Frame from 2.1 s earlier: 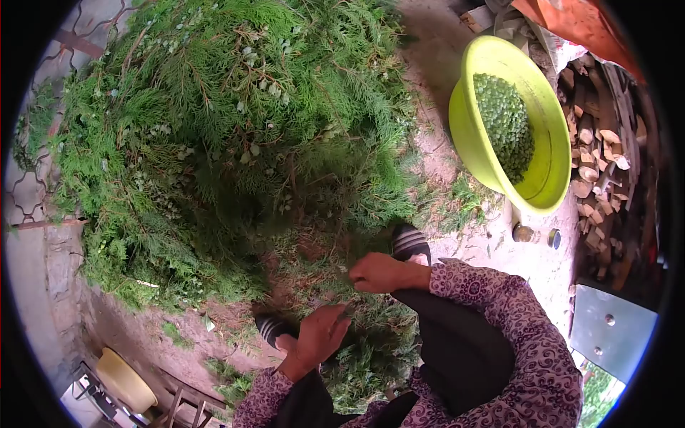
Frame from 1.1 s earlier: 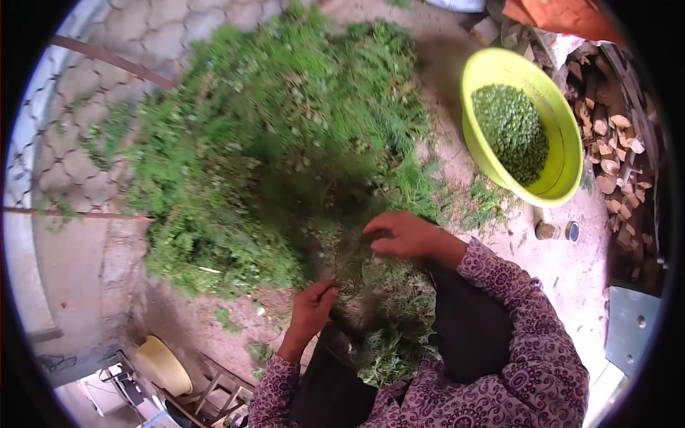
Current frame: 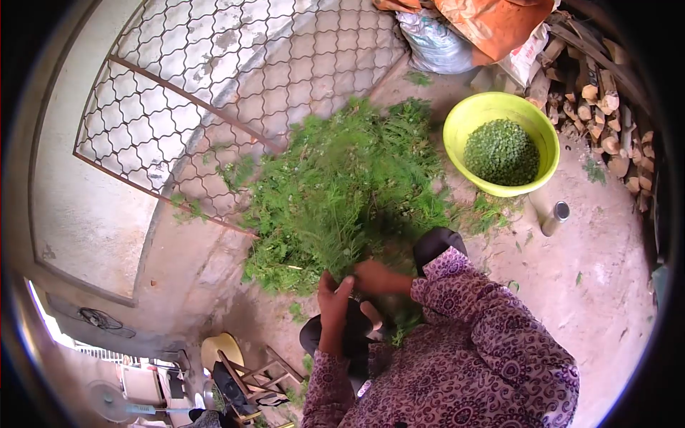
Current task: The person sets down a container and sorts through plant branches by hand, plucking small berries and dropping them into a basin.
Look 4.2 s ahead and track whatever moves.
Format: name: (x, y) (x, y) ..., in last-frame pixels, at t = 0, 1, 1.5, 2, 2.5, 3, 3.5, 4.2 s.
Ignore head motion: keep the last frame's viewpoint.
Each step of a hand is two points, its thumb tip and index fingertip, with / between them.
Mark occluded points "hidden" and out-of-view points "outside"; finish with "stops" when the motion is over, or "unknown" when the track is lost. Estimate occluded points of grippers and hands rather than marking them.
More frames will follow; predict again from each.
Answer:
feathery green cypress sprig: (337, 230) (343, 235) (303, 258) (213, 288) (323, 393) hidden hidden hidden
left hand: (346, 277)/(343, 271) (351, 271)/(348, 267) (277, 276)/(283, 273) (217, 316)/(218, 314) (303, 378)/(291, 373) (339, 295)/(332, 283) (375, 296)/(372, 284) (334, 298)/(325, 282)
right hand: (351, 281)/(357, 278) (363, 244)/(363, 240) (376, 211)/(375, 210) (389, 193)/(388, 195) (453, 151)/(447, 158) (437, 154)/(433, 160) (374, 194)/(380, 193) (343, 245)/(347, 233)

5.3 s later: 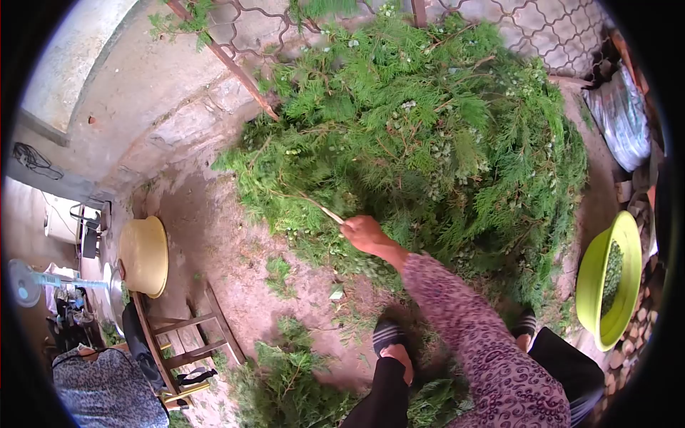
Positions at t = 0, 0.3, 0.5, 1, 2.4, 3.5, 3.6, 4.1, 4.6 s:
long cypress branch with pale stem: (291, 193) (356, 237) (419, 268) (430, 272) hidden hidden hidden hidden hidden
large bushy cypress branch: (439, 160) (439, 160) (439, 160) (439, 160) (476, 271) hidden hidden hidden hidden
cypress branch with curved brown stem: hidden hidden hidden hidden hidden outside outside (572, 416) (548, 374)
left hand: (429, 425)/(424, 407) outside/(430, 424) outside outside/(456, 420) outside/(489, 413) outside outside (550, 410)/(559, 404) (555, 372)/(545, 370)
right hand: (343, 230)/(348, 235) (466, 265)/(472, 270) (545, 262)/(548, 264) (450, 176)/(476, 137) (504, 351)/(504, 340) unknown

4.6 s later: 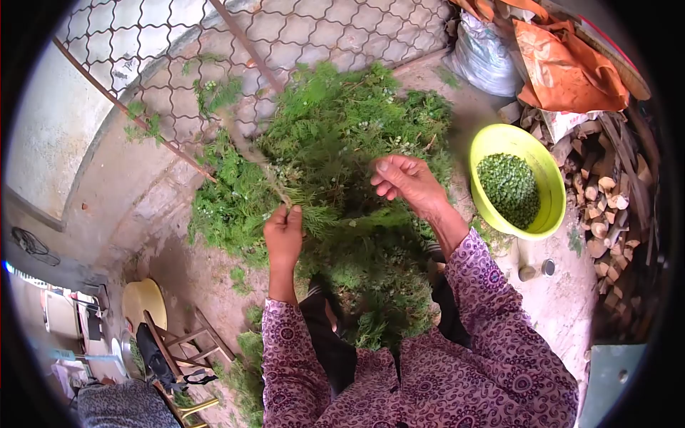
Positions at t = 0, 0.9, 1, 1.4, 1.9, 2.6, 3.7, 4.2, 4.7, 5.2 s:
cypress branch with curved brown stem: (300, 212) (295, 218) (293, 221) (292, 225) (272, 201) (309, 192) (290, 214) (303, 219) (241, 360) hidden
left hand: (298, 207)/(299, 212) (284, 209)/(288, 218) (281, 210)/(286, 219) (272, 214)/(276, 219) (253, 217)/(255, 223) (273, 207)/(276, 210) (255, 217)/(252, 212) (277, 229)/(278, 212) (219, 368)/(216, 364) (262, 251)/(266, 250)
right hand: (383, 164)/(374, 169) (350, 224)/(356, 209) (349, 225)/(353, 210) (346, 218)/(351, 214) (383, 210)/(378, 210) (343, 206)/(343, 206) (498, 135)/(470, 130) (481, 131)/(474, 136) (499, 140)/(491, 142) (475, 139)/(469, 144)

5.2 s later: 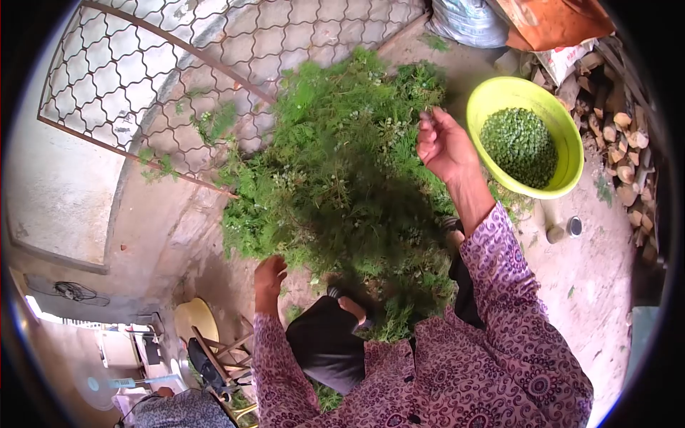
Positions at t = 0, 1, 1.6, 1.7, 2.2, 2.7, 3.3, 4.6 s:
small cypress twig with berries: hidden (345, 156) (324, 177) (315, 187) (294, 214) (293, 225) (298, 225) (302, 220)
left hand: (274, 256)/(279, 255) (350, 167)/(335, 157) (294, 171)/(297, 168) (281, 185)/(284, 181) (264, 223)/(274, 217) (288, 230)/(290, 223) (289, 225)/(290, 224) (306, 228)/(307, 223)
right hand: (435, 109)/(428, 116) (452, 109)/(440, 115) (426, 121)/(420, 126) (404, 133)/(398, 139) (319, 219)/(317, 202) (311, 227)/(314, 223) (319, 210)/(314, 204) (313, 240)/(322, 227)

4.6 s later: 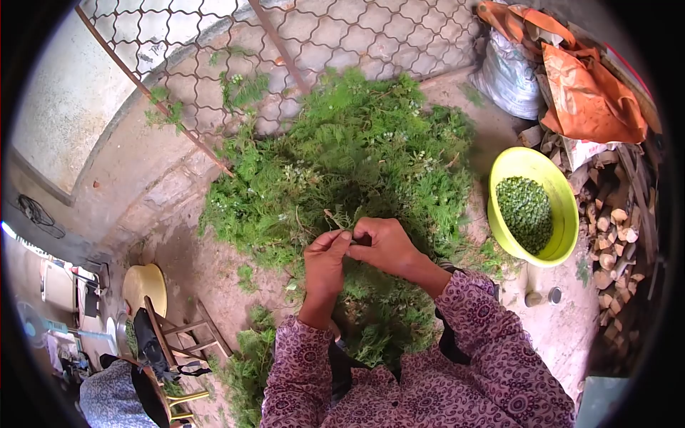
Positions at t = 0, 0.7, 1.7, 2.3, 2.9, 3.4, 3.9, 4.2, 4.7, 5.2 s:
small cypress twig with berries: (342, 225) (328, 233) (333, 235) (332, 219) (326, 222) (333, 217) (322, 222) (323, 220) (333, 220) (306, 230)
left hand: (344, 234)/(346, 230) (314, 230)/(318, 229) (323, 233)/(332, 234) (320, 218)/(331, 218) (316, 222)/(327, 221) (353, 238)/(353, 235) (339, 233)/(340, 234) (333, 230)/(335, 229) (341, 237)/(342, 235) (299, 228)/(303, 228)
right hand: (351, 250)/(362, 239) (364, 226)/(365, 220) (428, 177)/(427, 175) (435, 194)/(437, 190) (360, 255)/(363, 235) (368, 248)/(372, 232) (383, 251)/(378, 247) (390, 240)/(383, 234) (362, 253)/(365, 250) (390, 228)/(389, 233)

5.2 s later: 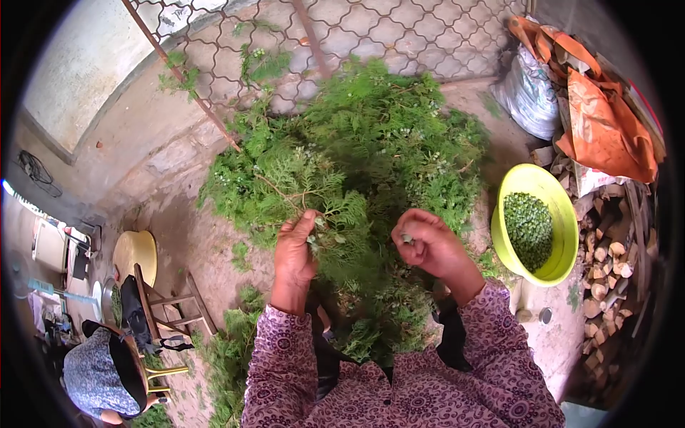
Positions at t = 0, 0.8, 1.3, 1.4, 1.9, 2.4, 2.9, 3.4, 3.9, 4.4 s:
small cypress twig with berries: (319, 214) (323, 220) (347, 206) (347, 206) (345, 212) (329, 217) (334, 218) (334, 221) (331, 216) (341, 216)
left hand: (312, 212)/(316, 212) (315, 211)/(316, 209) (361, 228)/(364, 230) (362, 231)/(365, 233) (360, 235)/(363, 236) (327, 217)/(333, 217) (334, 219)/(342, 220) (329, 216)/(336, 218) (344, 217)/(347, 217) (351, 219)/(357, 222)
right hand: (409, 224)/(407, 229) (382, 252)/(382, 253) (369, 247)/(378, 236) (367, 247)/(378, 239) (371, 243)/(378, 246) (378, 241)/(377, 245) (374, 255)/(378, 244) (381, 256)/(384, 248) (378, 247)/(377, 240) (370, 250)/(379, 237)

